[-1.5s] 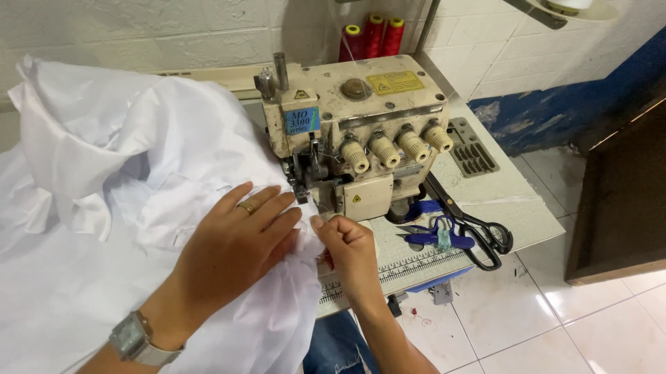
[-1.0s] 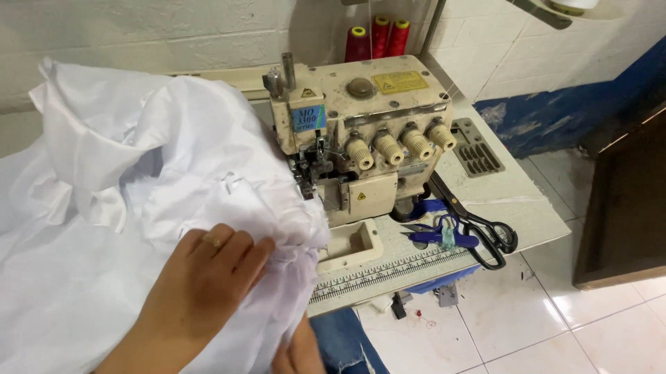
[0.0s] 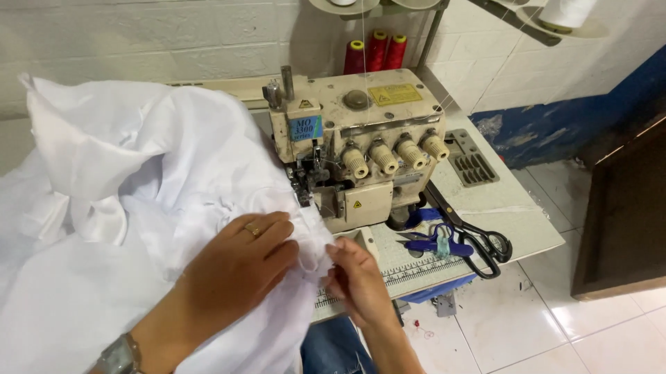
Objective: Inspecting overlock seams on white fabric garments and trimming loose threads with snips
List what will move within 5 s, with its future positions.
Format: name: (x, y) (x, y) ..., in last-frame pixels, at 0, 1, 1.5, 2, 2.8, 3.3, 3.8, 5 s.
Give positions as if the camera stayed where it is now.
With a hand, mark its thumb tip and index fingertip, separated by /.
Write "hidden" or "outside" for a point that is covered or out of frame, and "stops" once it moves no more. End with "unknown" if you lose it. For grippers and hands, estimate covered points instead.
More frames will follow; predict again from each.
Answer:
white fabric garment: (151, 223) (154, 215) (141, 224) (144, 210) (152, 217) (152, 209) (152, 202) (109, 202)
left hand: (295, 260)/(289, 256) (264, 231)/(284, 222) (246, 260)/(238, 254) (270, 300)/(286, 288) (295, 252)/(298, 229) (292, 234)/(293, 216) (277, 219)/(286, 204) (225, 215)/(217, 206)
right hand: (325, 249)/(328, 260) (332, 235)/(322, 249) (276, 361)/(284, 296) (284, 330)/(292, 328) (315, 256)/(313, 270) (312, 243)/(319, 264) (310, 231)/(314, 259) (269, 304)/(289, 275)

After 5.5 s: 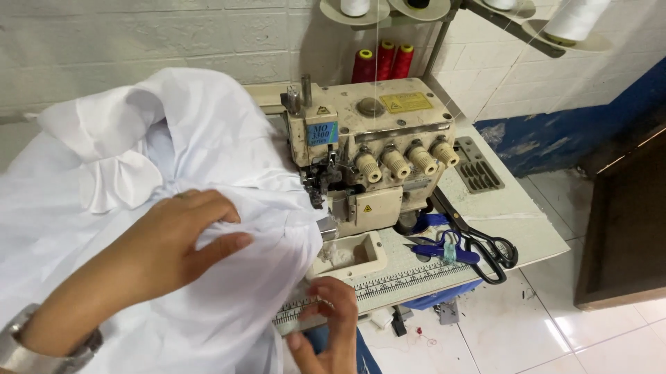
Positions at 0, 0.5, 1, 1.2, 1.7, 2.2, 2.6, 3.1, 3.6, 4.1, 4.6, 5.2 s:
white fabric garment: (125, 208) (131, 209) (136, 215) (127, 215) (123, 197) (133, 201) (134, 192) (137, 194) (140, 191) (140, 187) (156, 194) (135, 205)
left hand: (244, 234)/(228, 236) (233, 252)/(257, 253) (273, 279)/(281, 275) (271, 283)/(289, 267) (241, 242)/(265, 224) (278, 305)/(296, 288) (321, 279)/(315, 244) (316, 253)/(307, 224) (304, 233)/(289, 230) (295, 242)/(291, 212) (309, 277)/(311, 282) (293, 265)/(312, 249)
right hand: (289, 334)/(312, 289) (243, 266)/(234, 258) (257, 343)/(283, 302) unknown

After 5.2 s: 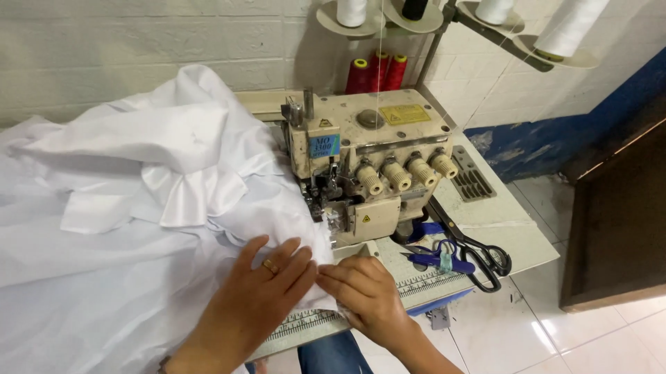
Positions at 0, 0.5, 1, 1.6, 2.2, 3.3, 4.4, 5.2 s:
white fabric garment: (135, 223) (129, 224) (131, 221) (128, 222) (126, 221) (133, 211) (105, 213) outside
blue thread snips: (441, 262) (441, 262) (441, 262) (441, 262) (441, 262) (417, 257) (429, 288) (238, 261)
left hand: (297, 281)/(317, 265) (298, 258)/(311, 249) (294, 274)/(306, 232) (283, 251)/(305, 236) (276, 240)/(298, 220) (270, 190)/(286, 184) (210, 149)/(217, 150) (140, 201)/(160, 187)
right hand: (330, 291)/(325, 281) (341, 268)/(323, 259) (338, 253)/(323, 242) (334, 251)/(328, 244) (347, 244)/(327, 237) (406, 264)/(409, 246) (418, 298)/(421, 273) (247, 223)/(214, 227)

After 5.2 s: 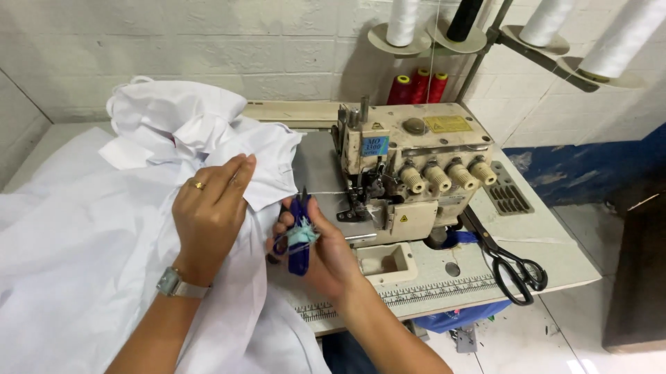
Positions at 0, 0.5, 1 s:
white fabric garment: (135, 234) (127, 265) (81, 325)
blue thread snips: (300, 233) (471, 297) (563, 283)
left hand: (239, 169)/(254, 160) (54, 232)/(50, 221) outside
right hand: (311, 200)/(282, 203) (486, 285)/(464, 265) (541, 266)/(545, 274)

